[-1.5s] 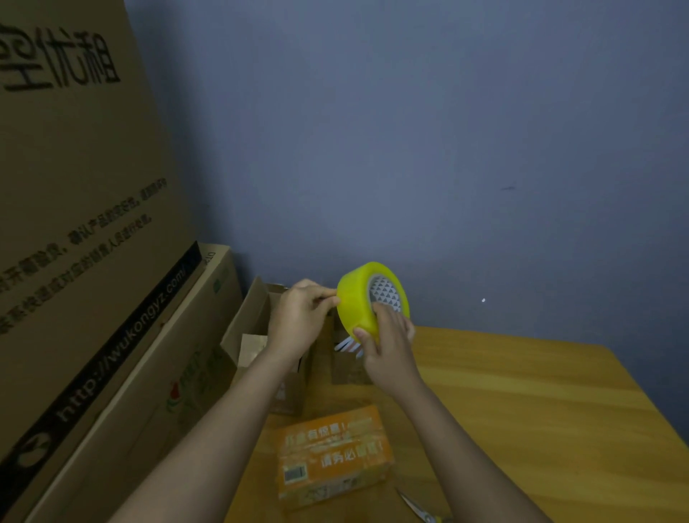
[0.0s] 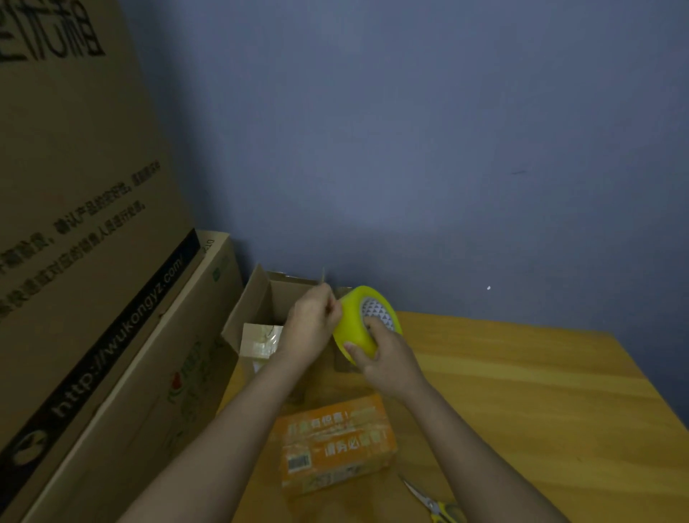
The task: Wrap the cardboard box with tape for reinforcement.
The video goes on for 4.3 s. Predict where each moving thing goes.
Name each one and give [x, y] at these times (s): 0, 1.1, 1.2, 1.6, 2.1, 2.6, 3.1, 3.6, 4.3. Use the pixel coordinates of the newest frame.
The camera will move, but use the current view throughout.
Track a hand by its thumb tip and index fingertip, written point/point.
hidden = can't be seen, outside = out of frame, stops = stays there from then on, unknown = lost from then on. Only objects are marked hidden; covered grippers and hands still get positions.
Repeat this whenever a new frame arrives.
yellow packing tape roll: [367, 322] [384, 372] [403, 394] [427, 472] [400, 459] [414, 440] [404, 447] [396, 455] [379, 413]
orange cardboard box: [337, 443] [337, 443] [337, 443] [337, 443] [341, 458] [331, 463] [331, 463] [331, 462] [320, 451]
left hand: [337, 301]/[331, 305] [365, 325]/[367, 326] [370, 326]/[372, 327] [373, 375]/[375, 378] [341, 398]/[341, 402] [314, 390]/[312, 394] [307, 398]/[307, 399] [320, 412]/[315, 409] [346, 429]/[303, 383]
right hand: [344, 339]/[356, 325] [373, 373]/[380, 368] [389, 368]/[398, 385] [402, 417]/[426, 458] [375, 432]/[412, 456] [381, 403]/[411, 406] [372, 412]/[404, 429] [370, 418]/[398, 425] [369, 399]/[386, 415]

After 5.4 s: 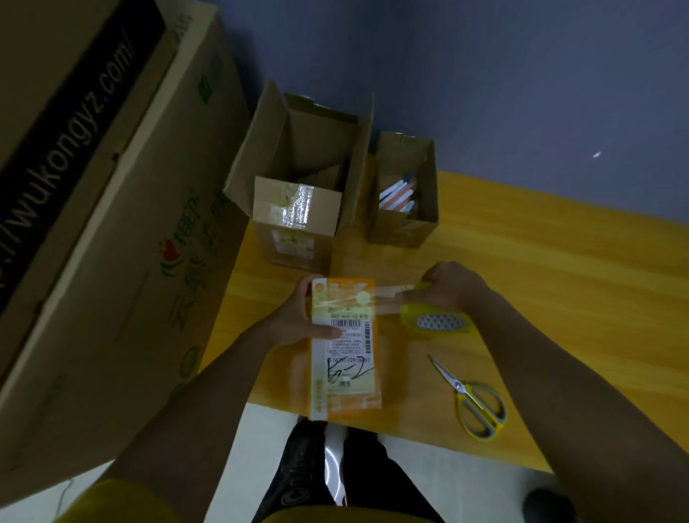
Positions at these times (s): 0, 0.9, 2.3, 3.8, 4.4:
yellow packing tape roll: [435, 313] [438, 308] [417, 320] [453, 336] [444, 348]
orange cardboard box: [344, 347] [375, 351] [339, 347] [352, 365] [357, 365]
left hand: [341, 333]/[326, 276] [359, 329]/[339, 258] [337, 330]/[316, 283] [359, 338]/[343, 282] [369, 341]/[352, 282]
right hand: [393, 295]/[420, 281] [392, 290]/[423, 286] [377, 299]/[405, 299] [404, 313]/[447, 317] [403, 329]/[435, 314]

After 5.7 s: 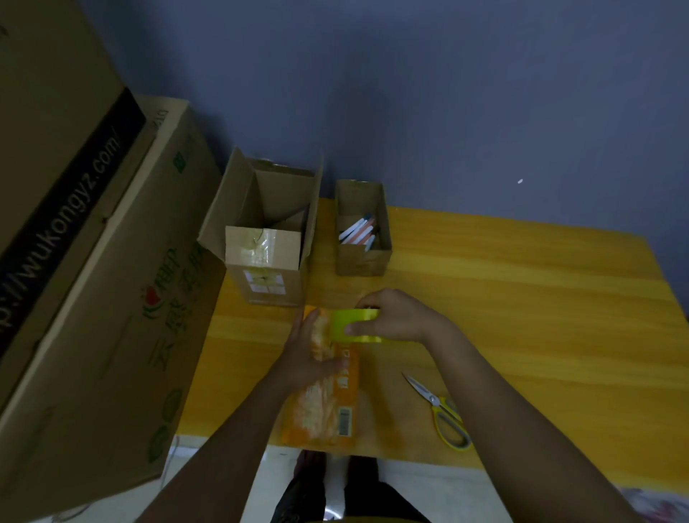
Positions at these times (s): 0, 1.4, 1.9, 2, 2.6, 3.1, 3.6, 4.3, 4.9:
yellow packing tape roll: [364, 326] [394, 363] [395, 348] [401, 344] [356, 319] [400, 404] stops
orange cardboard box: [322, 380] [330, 379] [321, 369] [324, 370] [305, 353] [321, 330] [323, 320] stops
yellow-handled scissors: [441, 411] [441, 411] [441, 411] [441, 411] [441, 411] [441, 411] [441, 411] [458, 397] [466, 361]
left hand: [346, 358]/[316, 306] [374, 360]/[316, 303] [347, 340]/[323, 296] [351, 341]/[330, 302] [352, 367]/[307, 300] [350, 356]/[331, 286] [358, 346]/[347, 302] [394, 374]/[364, 355] [395, 375]/[374, 366]
right hand: [339, 328]/[348, 314] [360, 344]/[386, 346] [387, 340]/[391, 349] [388, 332]/[392, 338] [346, 304]/[352, 319] [383, 359]/[407, 388] [423, 372]/[421, 374] [445, 393]/[457, 394] [433, 363]/[466, 353]

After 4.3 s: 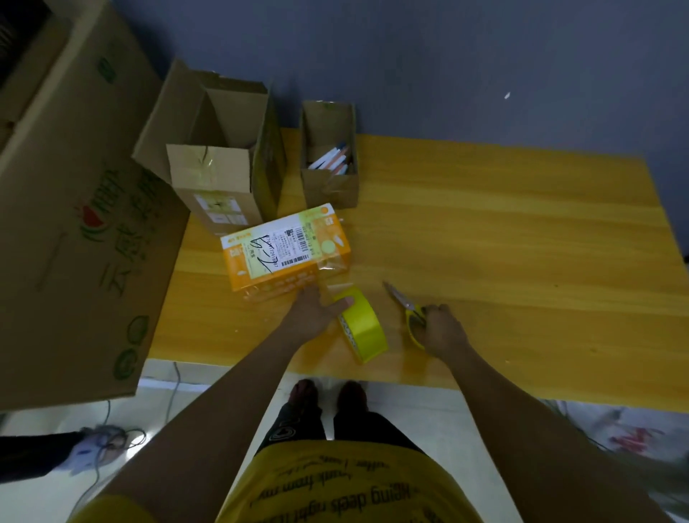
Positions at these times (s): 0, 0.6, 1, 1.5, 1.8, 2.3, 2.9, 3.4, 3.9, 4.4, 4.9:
yellow packing tape roll: [361, 326] [361, 323] [360, 325] [361, 323] [361, 323] [359, 321] [360, 326] [361, 326] [359, 324] [361, 327] [369, 282]
yellow-handled scissors: [412, 314] [404, 262] [390, 264] [369, 259] [370, 258] [374, 261] [412, 274] [402, 282] stops
left hand: [352, 296]/[326, 281] [352, 296]/[336, 292] [353, 298]/[339, 290] [353, 300]/[322, 280] [352, 301]/[319, 277] [354, 301]/[340, 260] [359, 303]/[337, 259] [359, 305]/[337, 260] [356, 298]/[333, 265] [359, 300]/[339, 283] [374, 289]/[358, 246]
right hand: [410, 317]/[423, 320] [390, 284]/[425, 273] [380, 293]/[411, 278] [368, 289]/[384, 277] [374, 290]/[386, 270] [373, 288]/[387, 267] [406, 279]/[421, 273] [340, 274]/[341, 277] [336, 265]/[343, 273] [351, 281]/[377, 304] [370, 274]/[365, 269]

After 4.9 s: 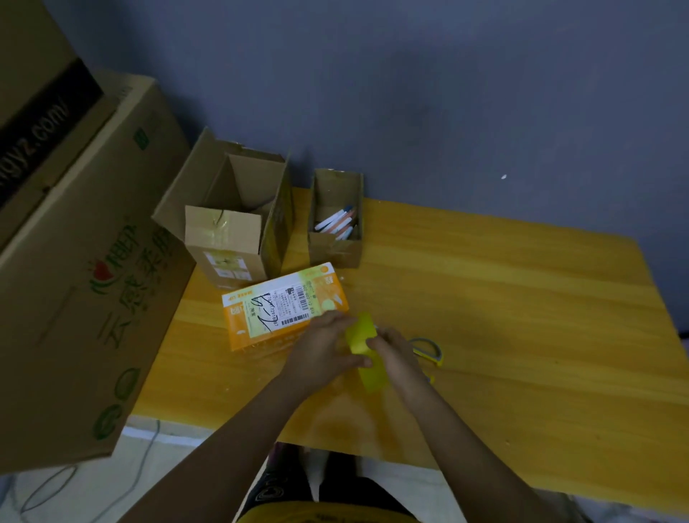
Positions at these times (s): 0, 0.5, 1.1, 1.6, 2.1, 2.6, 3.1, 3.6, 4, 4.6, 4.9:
yellow packing tape roll: [367, 352] [373, 274] [337, 171] [339, 163] [344, 177] [343, 193] [335, 198] [324, 189] [319, 226] [331, 292] [338, 328]
left hand: [372, 362]/[358, 314] [362, 269]/[359, 252] [312, 157]/[302, 141] [309, 146]/[295, 137] [310, 166]/[301, 161] [310, 184]/[302, 180] [301, 185]/[295, 174] [276, 173]/[272, 172] [301, 206]/[291, 212] [322, 236]/[314, 237] [309, 233]/[300, 246]
right hand: [369, 343]/[363, 337] [375, 280]/[373, 267] [329, 174]/[325, 158] [324, 161]/[322, 146] [332, 182]/[330, 168] [329, 197]/[344, 185] [320, 201]/[335, 184] [308, 200]/[313, 182] [316, 218]/[323, 199] [306, 275]/[326, 286] [346, 279]/[358, 292]

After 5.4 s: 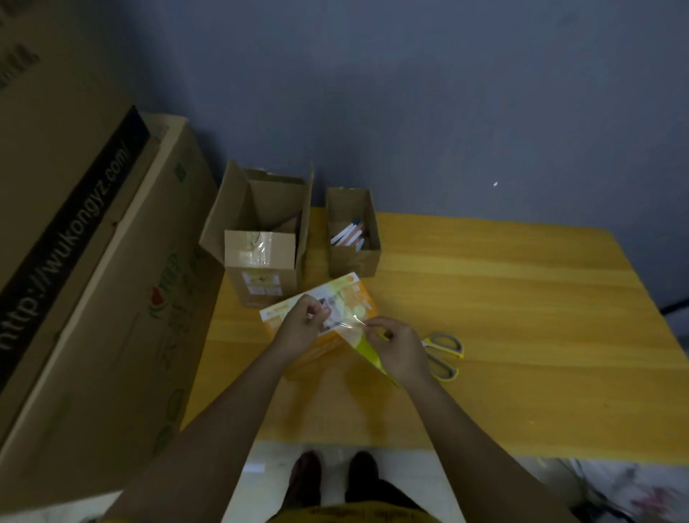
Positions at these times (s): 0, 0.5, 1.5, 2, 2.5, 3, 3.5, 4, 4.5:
yellow packing tape roll: [371, 352] [385, 363] [423, 362] [384, 371] [403, 398] [399, 399] [381, 395] [379, 394] [384, 370]
orange cardboard box: [319, 317] [322, 320] [356, 327] [350, 326] [350, 326] [350, 326] [350, 326] [358, 326] [352, 319]
left hand: [327, 307]/[320, 316] [294, 313]/[285, 294] [352, 313]/[350, 320] [337, 310]/[330, 316] [303, 318]/[298, 321] [304, 318]/[299, 320] [312, 326]/[314, 328] [333, 309]/[325, 311] [357, 364]/[324, 304]
right hand: [364, 327]/[361, 326] [375, 338]/[372, 336] [407, 328]/[406, 327] [364, 337]/[380, 309] [379, 358]/[393, 363] [375, 359]/[388, 365] [366, 359]/[378, 361] [364, 359]/[378, 363] [380, 348]/[383, 356]

